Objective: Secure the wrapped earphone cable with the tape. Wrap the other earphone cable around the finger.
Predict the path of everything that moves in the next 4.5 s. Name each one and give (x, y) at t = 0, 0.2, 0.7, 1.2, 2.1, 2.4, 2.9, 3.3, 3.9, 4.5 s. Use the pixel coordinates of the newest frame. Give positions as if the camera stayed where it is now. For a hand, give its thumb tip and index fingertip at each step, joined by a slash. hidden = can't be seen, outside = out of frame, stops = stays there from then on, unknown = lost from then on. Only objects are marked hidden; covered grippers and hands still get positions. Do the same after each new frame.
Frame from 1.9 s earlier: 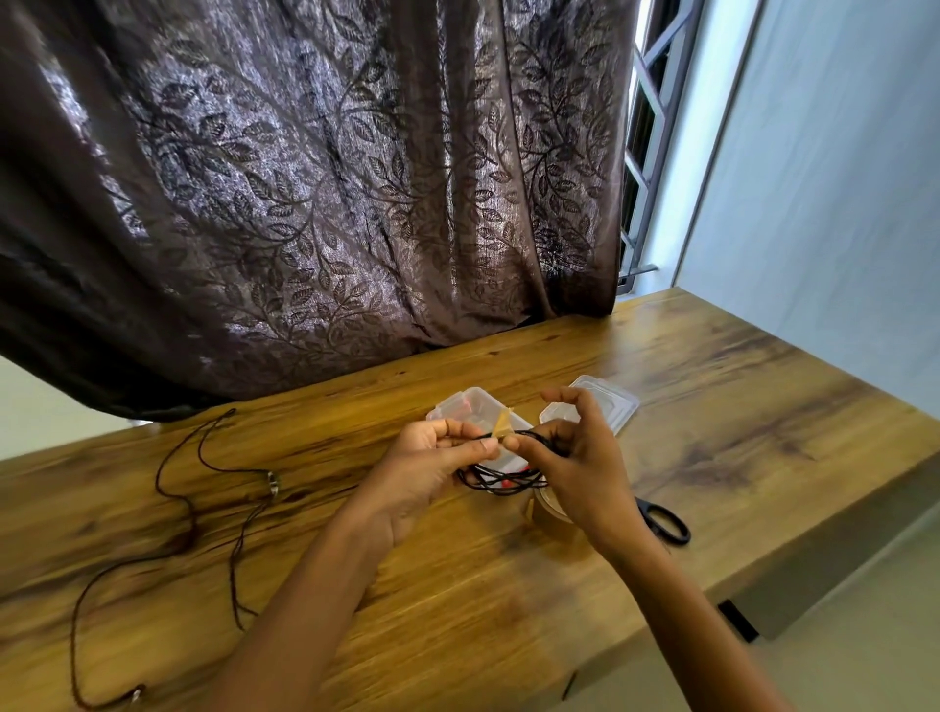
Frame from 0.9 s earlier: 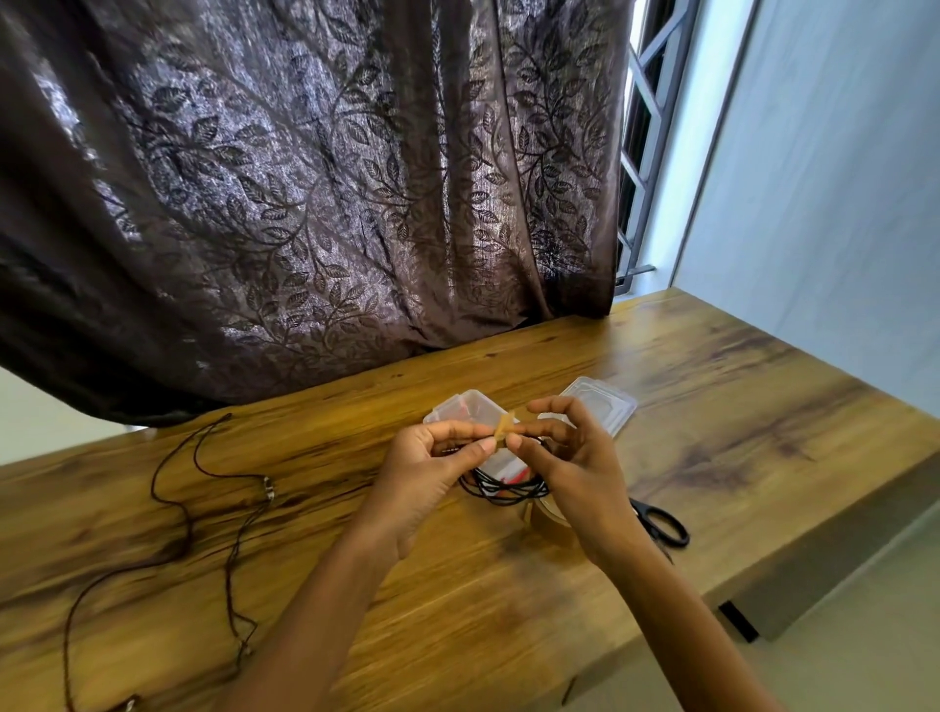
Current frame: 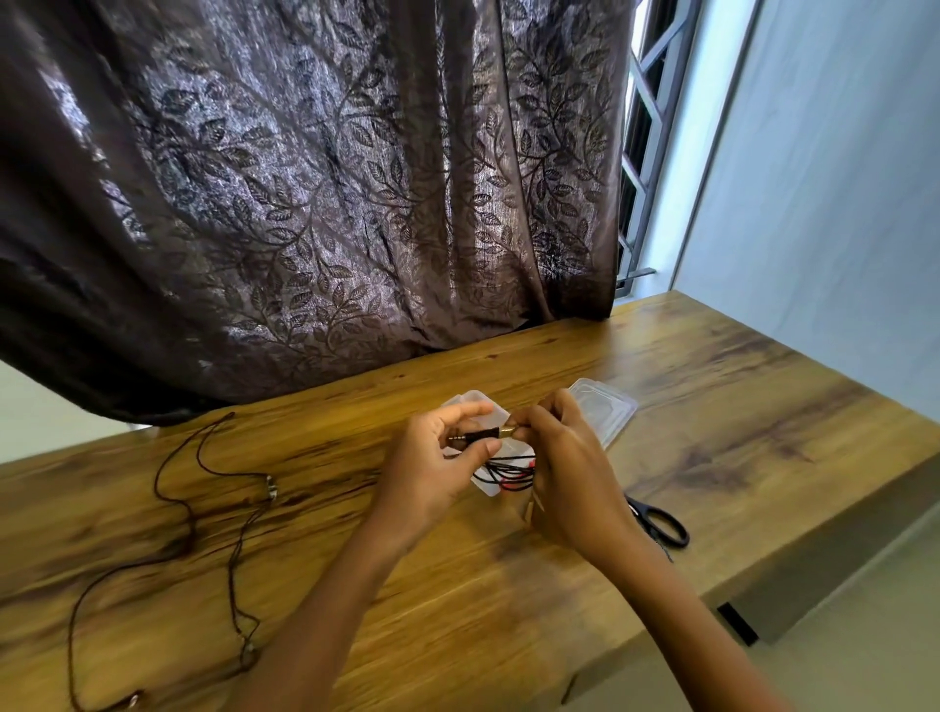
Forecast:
black earphones with straight gold plug: (499, 461) (498, 464) (500, 478) (499, 478) (488, 521) (478, 557) (475, 564) (481, 558) stops
black earphones with silver remote: (191, 517) (191, 517) (191, 517) (191, 517) (191, 517) (191, 517) (191, 517) (191, 517) (158, 548) (177, 523)
left hand: (501, 442)/(505, 406) (492, 437)/(508, 415) (482, 449)/(503, 459) (483, 448)/(504, 454) (472, 480)/(481, 478) (464, 531)/(461, 523) (452, 536)/(447, 532) (344, 549)/(347, 543) (156, 673)/(169, 657) (283, 587)/(292, 590)
right hand: (528, 450)/(500, 420) (525, 439)/(504, 433) (512, 438)/(489, 433) (500, 448)/(494, 425) (497, 489)/(496, 483) (493, 534)/(501, 534) (492, 531)/(488, 528) (406, 557)/(402, 553) (272, 657)/(228, 652) (287, 571)/(279, 574)

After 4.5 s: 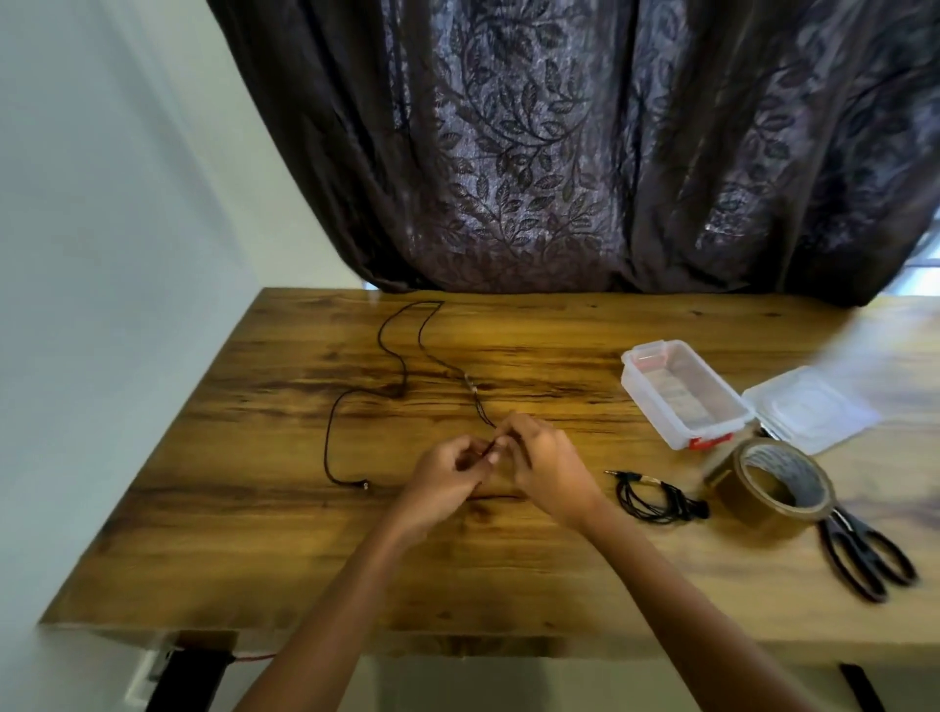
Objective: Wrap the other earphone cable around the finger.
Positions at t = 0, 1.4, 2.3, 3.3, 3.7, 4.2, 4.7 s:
black earphones with silver remote: (441, 367) (768, 331) (873, 281) (800, 280) (831, 286) (851, 215) (780, 227)
left hand: (502, 449)/(505, 455) (822, 249)/(848, 222) outside (860, 203)/(886, 192) (897, 209)/outside (921, 130)/outside (811, 193)/(821, 183)
right hand: (503, 438)/(495, 438) (799, 375)/(802, 314) outside (868, 305)/(843, 309) (921, 222)/outside (870, 280)/(841, 284) (834, 338)/(830, 332)

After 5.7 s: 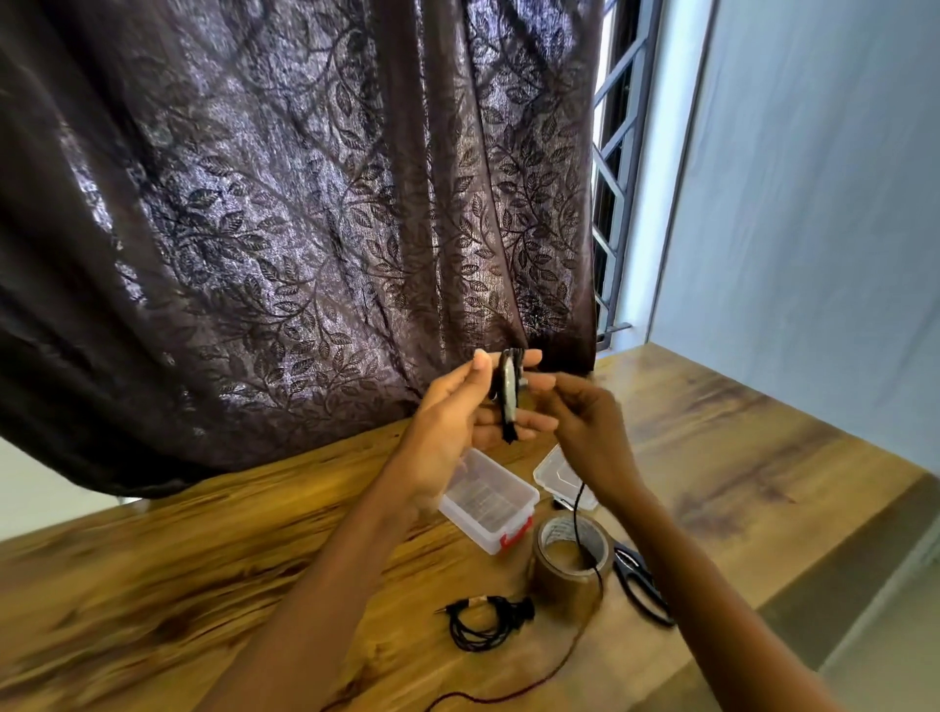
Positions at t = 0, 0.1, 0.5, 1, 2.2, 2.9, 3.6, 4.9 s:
black earphones with silver remote: (508, 392) (503, 381) (458, 371) (504, 440) (454, 366) (511, 412) (467, 378) (514, 415)
left hand: (492, 352)/(546, 357) (479, 341)/(534, 338) (442, 351)/(477, 333) (499, 390)/(540, 408) (441, 345)/(472, 327) (501, 380)/(546, 393) (461, 364)/(490, 345) (494, 378)/(549, 387)
right hand: (532, 388)/(516, 382) (517, 419)/(502, 422) (503, 483)/(484, 441) (508, 385)/(515, 375) (502, 478)/(486, 431) (505, 358)/(515, 349) (489, 444)/(465, 419) (528, 355)/(520, 348)

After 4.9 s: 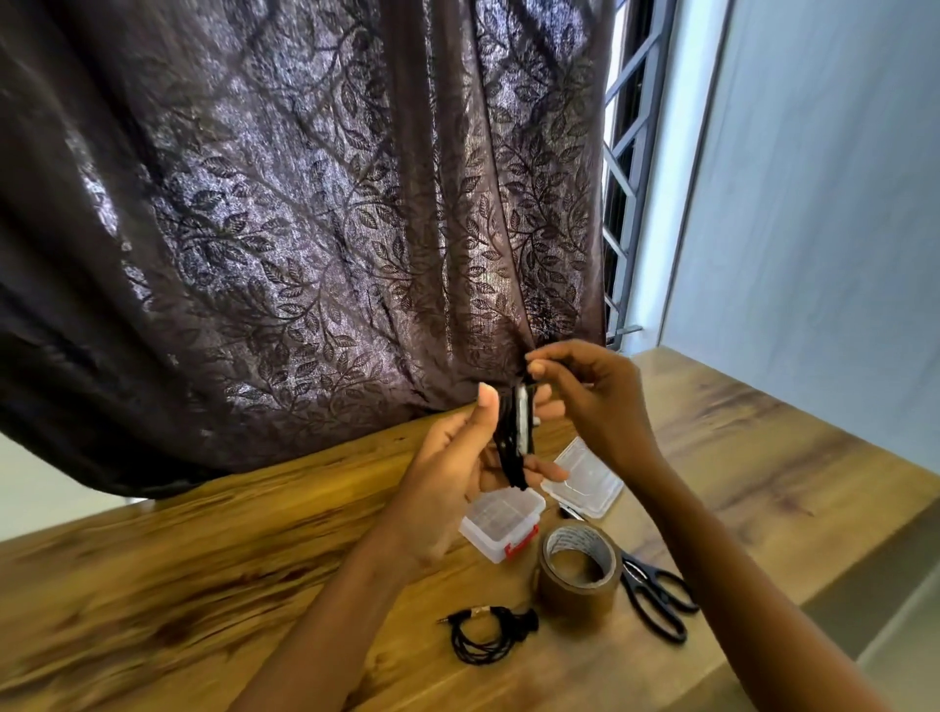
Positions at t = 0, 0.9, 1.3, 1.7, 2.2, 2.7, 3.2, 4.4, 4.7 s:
black earphones with silver remote: (517, 426) (469, 406) (477, 433) (458, 461) (395, 515) (350, 594) (355, 643) (379, 687) (378, 689)
left hand: (496, 388)/(554, 397) (471, 427)/(479, 366) (480, 463)/(497, 402) (448, 463)/(479, 436) (390, 488)/(411, 493) (347, 556)/(353, 569) (354, 606)/(368, 620) (374, 659)/(366, 637) (370, 649)/(365, 631)
right hand: (533, 362)/(524, 355) (492, 469)/(484, 442) (472, 472)/(480, 466) (459, 486)/(479, 473) (390, 550)/(388, 541) (368, 583)/(382, 570) (359, 646)/(374, 635) (416, 665)/(412, 667) (426, 662)/(421, 667)

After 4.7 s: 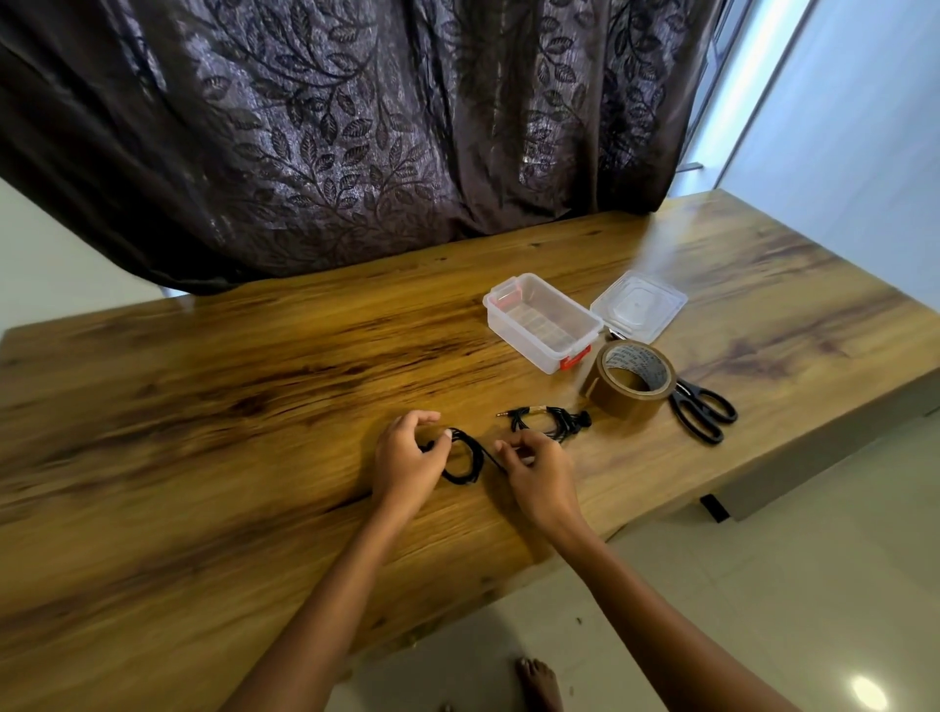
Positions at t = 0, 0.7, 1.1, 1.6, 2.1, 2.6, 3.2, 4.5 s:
black earphones with silver remote: (455, 457) (472, 449) (472, 447) (469, 449) (466, 453) stops
left hand: (446, 427)/(439, 414) (449, 419)/(449, 412) (449, 425)/(449, 422) (443, 430)/(441, 432) (442, 431)/(443, 434) (441, 439)/(441, 441) (439, 454)/(450, 446) (453, 463)/(459, 466)
right hand: (499, 439)/(493, 443) (534, 460)/(527, 453) (538, 470)/(527, 462) (485, 498)/(465, 496) (456, 484)/(464, 482) (454, 471)/(465, 478) (464, 470)/(466, 472) (472, 475)/(468, 461)

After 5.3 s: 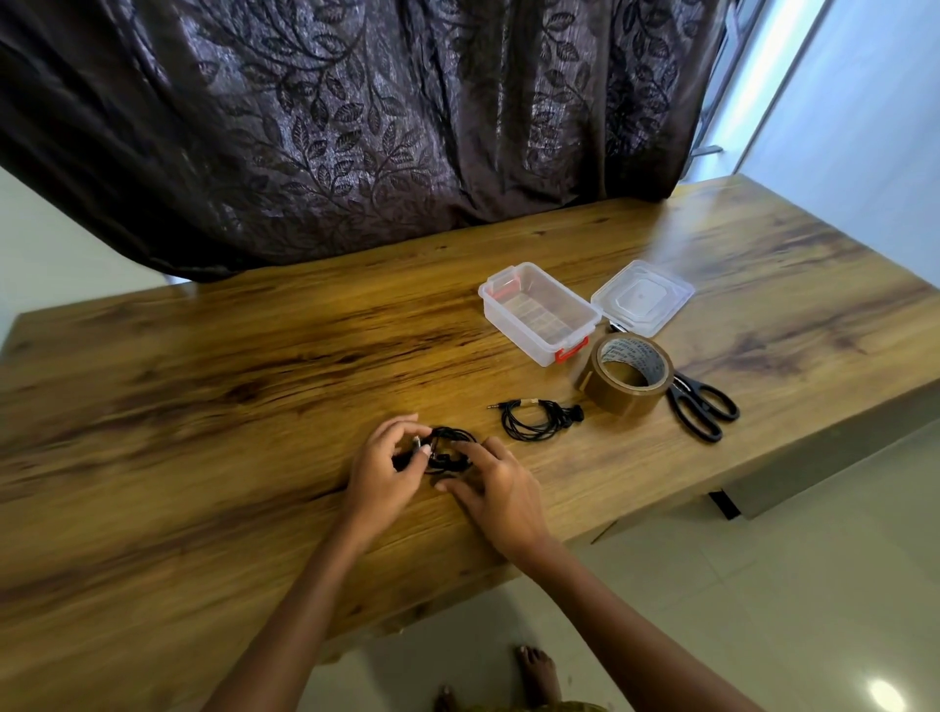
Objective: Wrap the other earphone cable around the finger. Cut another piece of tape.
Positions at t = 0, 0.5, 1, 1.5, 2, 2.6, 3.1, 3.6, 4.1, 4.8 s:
black earphones with silver remote: (441, 451) (479, 433) stops
roll of brown packing tape: (626, 373) (626, 373) (628, 366) (641, 339) (639, 331) (644, 345) (634, 366) (625, 370) (624, 364) (600, 315)
black scissors: (686, 393) (686, 393) (686, 393) (686, 393) (686, 393) (686, 393) (686, 393) (686, 393) (686, 393) (710, 389)
left hand: (425, 446)/(433, 433) (474, 405)/(481, 396) (558, 385)/(570, 382) (614, 334)/(590, 297) (639, 327)/(620, 264) (641, 364)/(656, 286) (643, 345)/(639, 297) (636, 305)/(643, 315) (625, 296)/(638, 301) (593, 242)/(599, 251)
right hand: (435, 479)/(454, 436) (518, 427)/(531, 399) (611, 409)/(624, 375) (645, 353)/(645, 335) (663, 310)/(663, 277) (676, 309)/(672, 306) (653, 303)/(643, 304) (644, 316)/(635, 315) (692, 351)/(695, 348) (714, 389)/(701, 398)

